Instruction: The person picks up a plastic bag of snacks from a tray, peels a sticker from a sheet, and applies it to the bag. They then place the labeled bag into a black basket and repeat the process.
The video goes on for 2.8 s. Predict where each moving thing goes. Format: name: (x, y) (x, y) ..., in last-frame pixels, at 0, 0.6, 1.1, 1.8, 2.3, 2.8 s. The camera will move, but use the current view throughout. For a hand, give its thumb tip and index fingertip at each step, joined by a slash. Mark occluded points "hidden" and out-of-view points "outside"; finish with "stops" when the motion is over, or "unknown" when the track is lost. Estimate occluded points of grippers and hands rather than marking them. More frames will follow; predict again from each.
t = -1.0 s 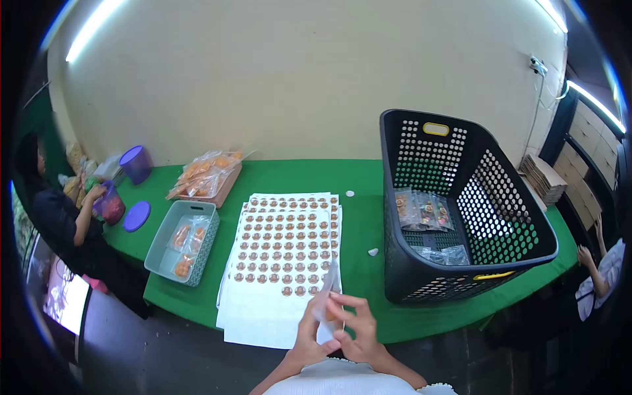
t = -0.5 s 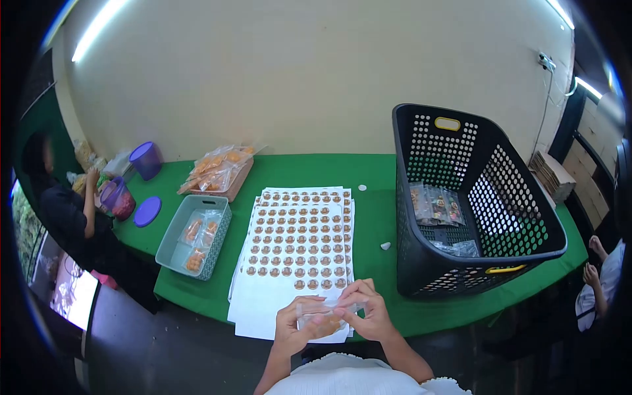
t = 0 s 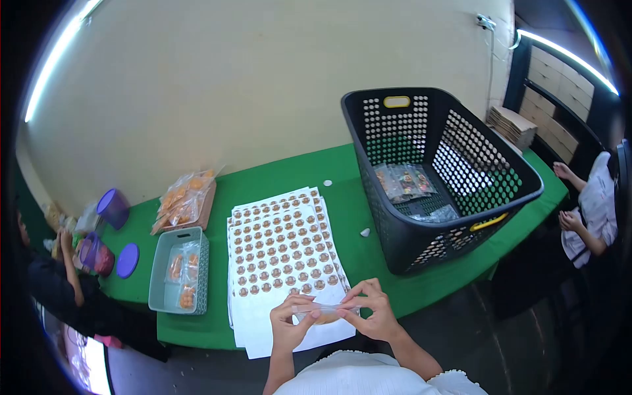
clear zip bag of orange snacks: (324, 314) (356, 329) (459, 357) (512, 378) (532, 308) (508, 244)
left hand: (318, 311)/(317, 308) (345, 313)/(347, 314) (450, 380)/(451, 352) (509, 383)/(510, 372) (529, 318)/(529, 307) (509, 258)/(505, 243)
right hand: (340, 314)/(340, 307) (375, 340)/(378, 339) (472, 385)/(469, 365) (509, 386)/(512, 379) (533, 317)/(533, 310) (531, 266)/(531, 233)

